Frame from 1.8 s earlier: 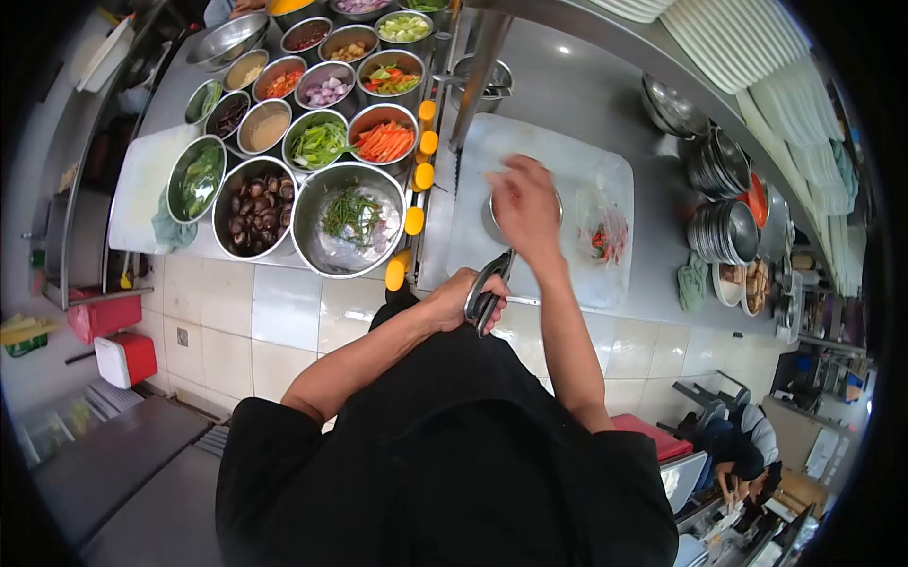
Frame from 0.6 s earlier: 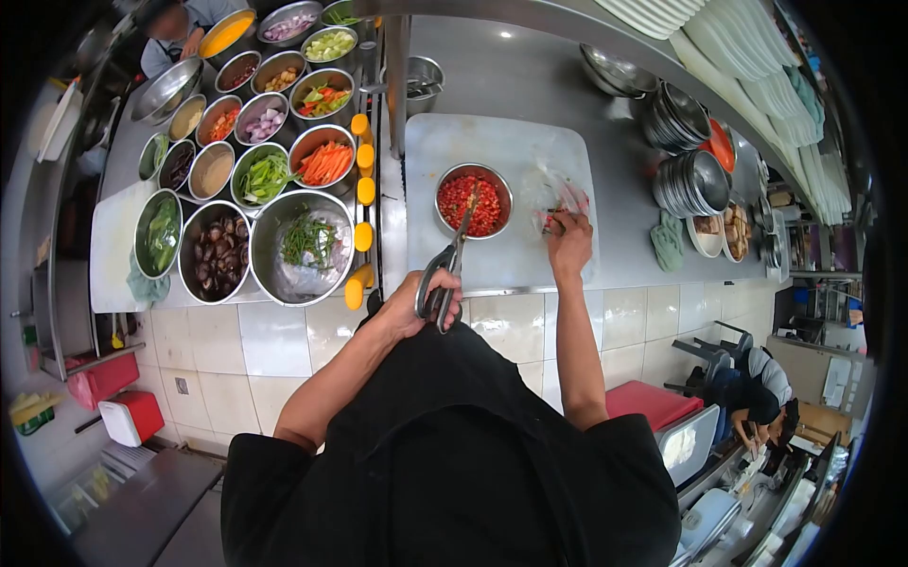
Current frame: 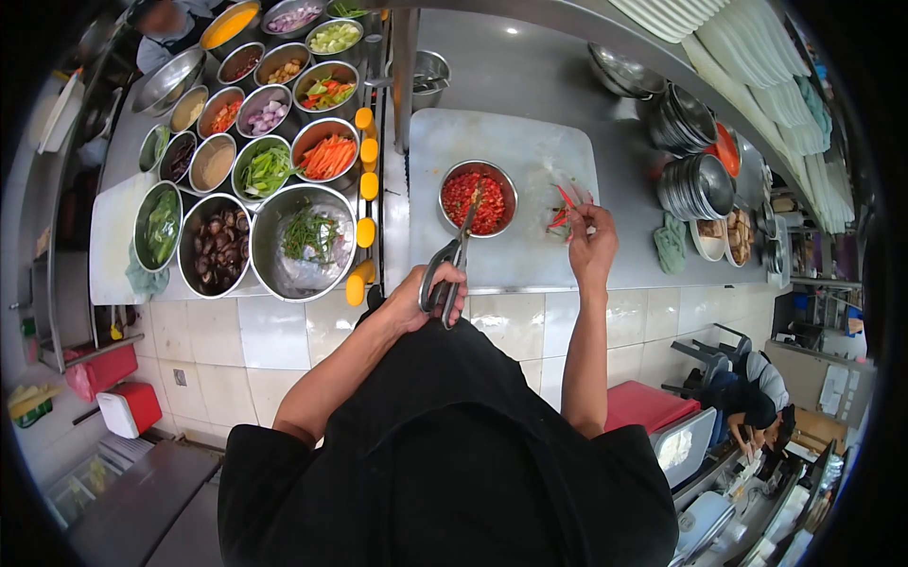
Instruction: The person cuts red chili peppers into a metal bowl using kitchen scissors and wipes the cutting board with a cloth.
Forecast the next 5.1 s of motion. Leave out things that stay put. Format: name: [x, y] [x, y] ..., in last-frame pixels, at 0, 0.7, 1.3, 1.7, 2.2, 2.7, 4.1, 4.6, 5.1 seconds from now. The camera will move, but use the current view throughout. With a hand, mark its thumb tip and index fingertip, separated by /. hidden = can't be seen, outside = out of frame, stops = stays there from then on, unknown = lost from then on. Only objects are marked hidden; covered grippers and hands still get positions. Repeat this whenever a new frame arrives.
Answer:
red chili pepper: [566, 197] [488, 209] [487, 212] [489, 212] [489, 215] [488, 216] hidden hidden hidden
left hand: [461, 270]/[463, 287] [460, 270]/[466, 295] [460, 277]/[464, 302] [460, 275]/[465, 300] [463, 278]/[466, 304] [467, 282]/[470, 306] [454, 277]/[456, 289] [460, 274]/[462, 287] [461, 271]/[464, 285]
right hand: [578, 214]/[579, 212] [508, 218]/[507, 213] [506, 219]/[506, 214] [505, 217]/[504, 211] [501, 216]/[501, 210] [500, 217]/[500, 210] [529, 183]/[531, 177] [567, 227]/[562, 215] [558, 209]/[558, 200]

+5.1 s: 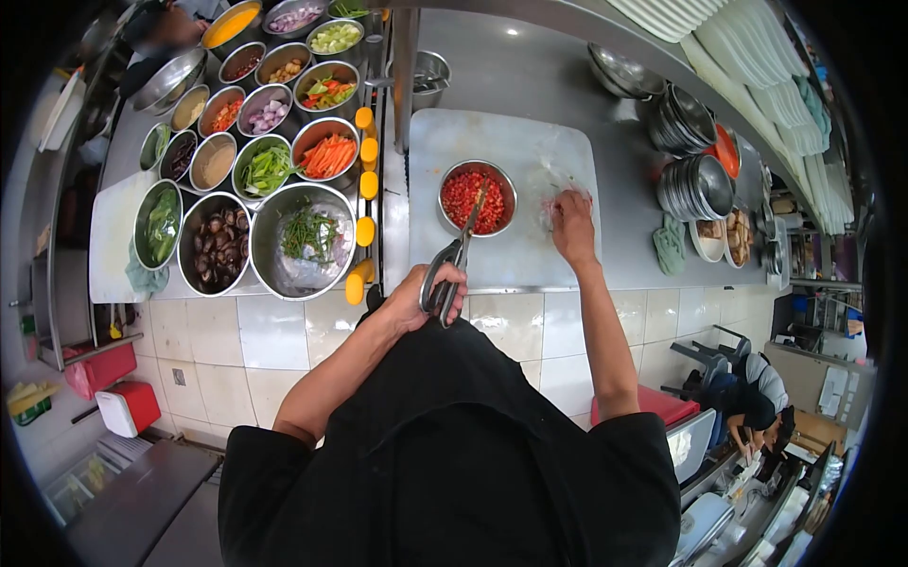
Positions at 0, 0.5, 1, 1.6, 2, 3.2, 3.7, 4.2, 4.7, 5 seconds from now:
red chili pepper: hidden hidden hidden hidden [577, 207] [496, 215] [495, 217] stops
right hand: [557, 209]/[557, 200] [561, 217]/[560, 208] [565, 222]/[567, 213] [565, 226]/[569, 222] [581, 226]/[588, 222] [519, 231]/[518, 222] [520, 227]/[517, 219] [514, 224]/[511, 217] stops

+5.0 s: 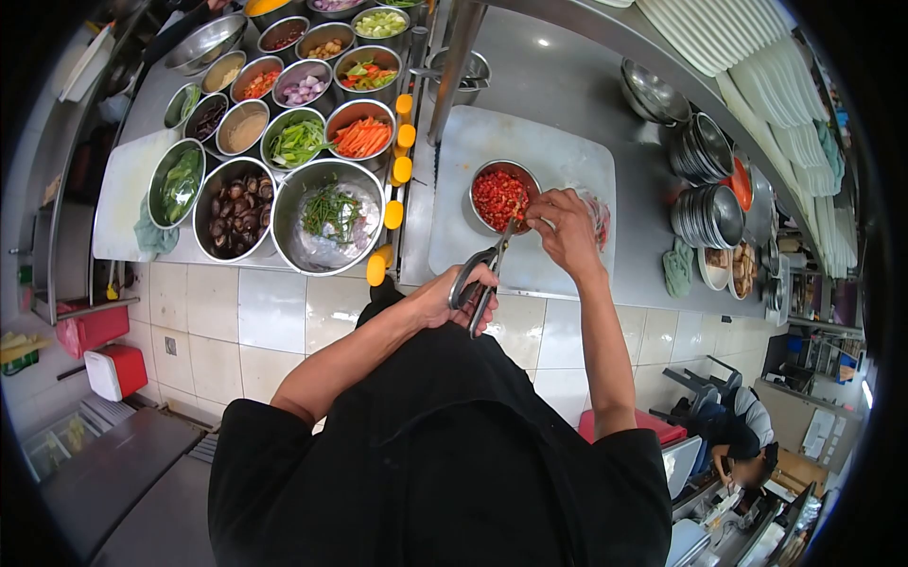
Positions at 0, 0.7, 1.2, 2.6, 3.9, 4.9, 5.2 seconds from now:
kitchen scissors: [492, 257] [485, 260] [486, 260] [474, 276] [487, 250] stops
left hand: [493, 276]/[493, 303] [492, 272]/[488, 295] [491, 275]/[487, 296] [493, 278]/[488, 292] [489, 270]/[488, 282] stops
right hand: [536, 222]/[533, 214] [535, 218]/[533, 211] [532, 217]/[531, 210] [435, 175]/[441, 165] [543, 231]/[550, 210] [573, 231]/[580, 214] [576, 224]/[580, 210]

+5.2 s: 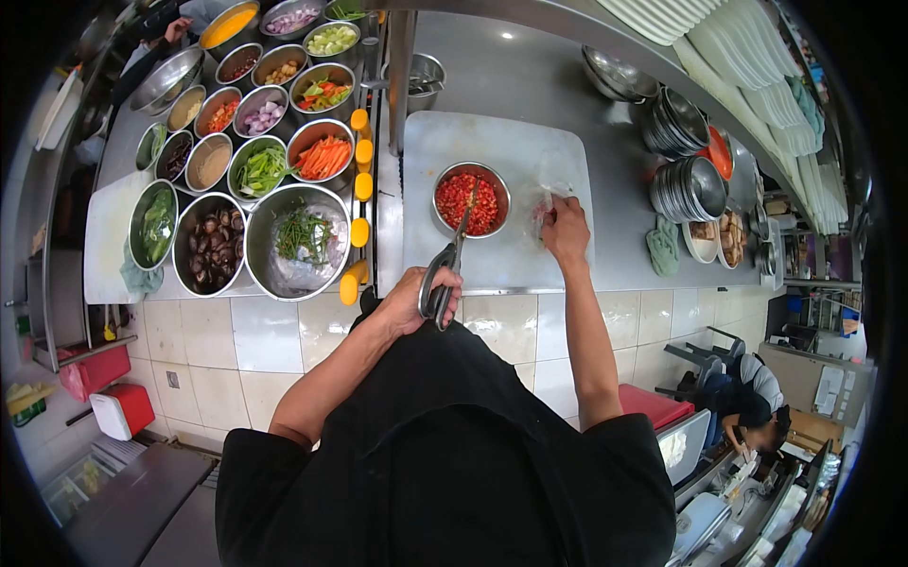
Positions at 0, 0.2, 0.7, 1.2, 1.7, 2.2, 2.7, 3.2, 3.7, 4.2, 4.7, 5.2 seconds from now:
red chili pepper: hidden hidden hidden hidden [572, 219] [511, 199] [494, 206] [491, 205] [491, 208] [488, 211] [485, 214] [481, 216]
right hand: [549, 216]/[552, 201] [551, 219]/[552, 209] [553, 225]/[554, 219] [518, 217]/[515, 213] [589, 231]/[587, 233] [531, 211]/[531, 207] [515, 211]/[516, 208] [514, 211]/[513, 209] [509, 209]/[510, 207] [505, 211]/[505, 209] [503, 214]/[502, 210] [498, 215]/[498, 211]

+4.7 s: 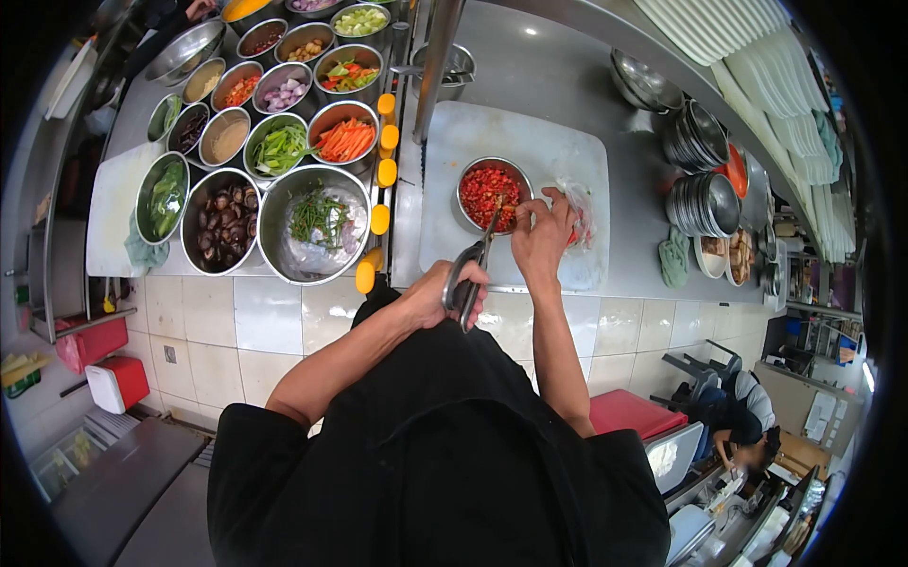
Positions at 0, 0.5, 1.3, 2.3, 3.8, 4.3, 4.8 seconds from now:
right hand: [526, 213]/[525, 209] [521, 214]/[521, 209] [519, 215]/[519, 210] [515, 210]/[516, 206] [573, 222]/[570, 211] [560, 224]/[556, 213] [553, 223]/[547, 214]

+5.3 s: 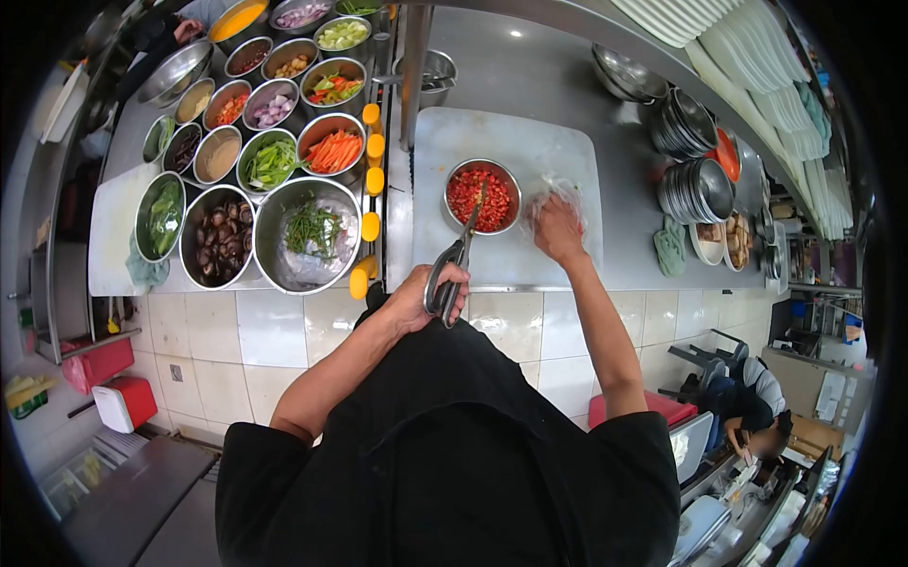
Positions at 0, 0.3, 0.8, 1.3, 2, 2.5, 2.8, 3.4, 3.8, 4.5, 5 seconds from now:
red chili pepper: hidden hidden hidden [556, 222] [577, 217] [505, 209] [504, 208] [503, 209] stops
left hand: [464, 270]/[465, 286] [464, 267]/[465, 283] [464, 264]/[466, 278] [462, 262]/[467, 272] [461, 259]/[467, 270] [464, 263]/[475, 293] [467, 263]/[472, 288] [467, 269]/[475, 299] stops
right hand: [541, 223]/[533, 213] [543, 208]/[538, 196] [566, 213]/[570, 210] [558, 242]/[563, 235] [593, 235]/[594, 233] [533, 210]/[533, 205] [532, 206]/[531, 201] [529, 209]/[527, 203] [525, 211]/[525, 204] [514, 212]/[514, 208] [512, 215]/[512, 210]

